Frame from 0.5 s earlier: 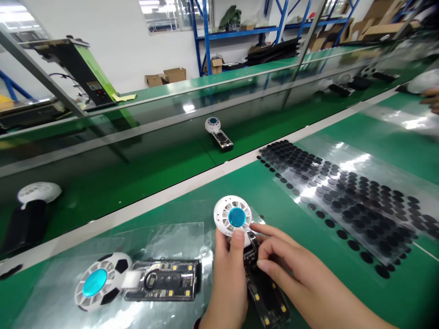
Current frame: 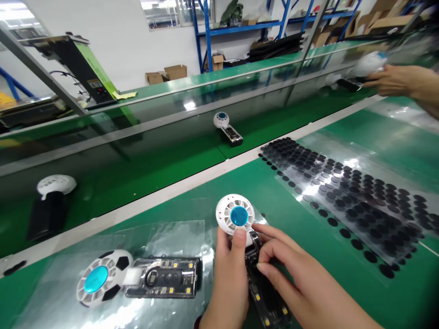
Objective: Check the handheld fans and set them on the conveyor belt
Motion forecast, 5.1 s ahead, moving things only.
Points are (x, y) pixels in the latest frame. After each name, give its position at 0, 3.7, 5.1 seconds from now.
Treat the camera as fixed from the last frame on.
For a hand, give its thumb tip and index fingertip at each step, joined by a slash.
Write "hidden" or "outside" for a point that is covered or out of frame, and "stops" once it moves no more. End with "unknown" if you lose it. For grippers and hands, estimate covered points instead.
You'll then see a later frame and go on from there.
white handheld fan with blue hub: (252, 254) (188, 142) (188, 142)
soccer-ball patterned handheld fan: (141, 277) hidden (226, 181)
clear sheet of black round stickers: hidden (271, 229) (257, 194)
right hand: (264, 262)/(263, 273) (246, 209)/(242, 189) (247, 178)/(248, 181)

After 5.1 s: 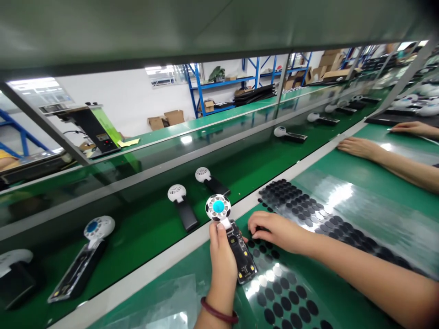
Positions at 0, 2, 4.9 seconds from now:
soccer-ball patterned handheld fan: (231, 238) (228, 224) (235, 160)
white handheld fan with blue hub: (182, 207) (182, 207) (243, 225)
left hand: (221, 224)/(227, 226) (220, 220)/(222, 217) unknown
right hand: (252, 234)/(254, 238) (234, 230)/(231, 241) (248, 223)/(250, 229)

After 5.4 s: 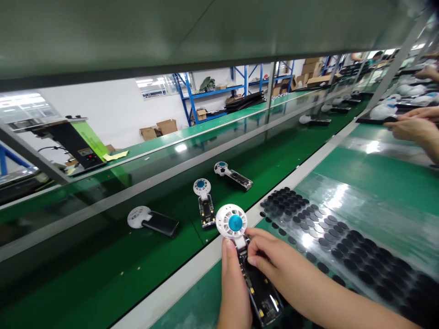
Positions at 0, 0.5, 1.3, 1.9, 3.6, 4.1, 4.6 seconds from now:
white handheld fan with blue hub: (246, 260) (248, 261) (144, 243) (136, 241) stops
white handheld fan with blue hub: (205, 202) (205, 202) (229, 189) (224, 239) (250, 253) stops
right hand: (253, 255)/(256, 267) (256, 256)/(256, 259) (232, 207)/(234, 192) (257, 265)/(242, 229) (263, 251)/(252, 255) (256, 253)/(256, 258) (252, 250)/(253, 256)

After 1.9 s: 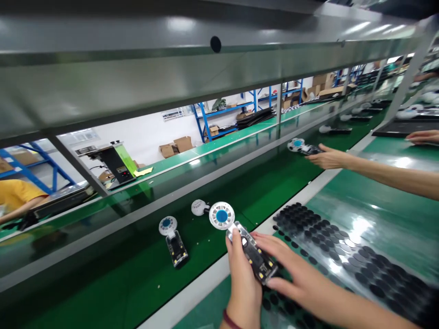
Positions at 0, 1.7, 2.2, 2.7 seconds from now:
white handheld fan with blue hub: (241, 241) (262, 254) stops
left hand: (235, 228)/(241, 227) (253, 243)/(256, 237) (253, 246)/(260, 242) (252, 240)/(259, 238)
right hand: (270, 268)/(256, 237) (276, 259)/(266, 261) (270, 260)/(270, 265) (266, 257)/(267, 262)

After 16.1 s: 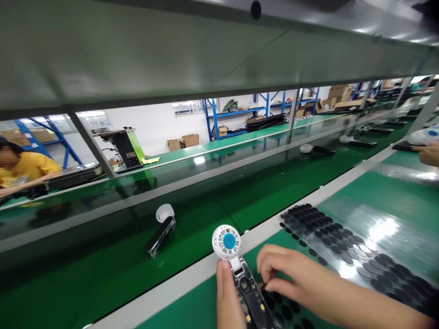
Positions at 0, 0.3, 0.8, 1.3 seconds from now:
right hand: (269, 285)/(270, 291) (249, 281)/(249, 291) (251, 275)/(252, 288) (249, 279)/(251, 292)

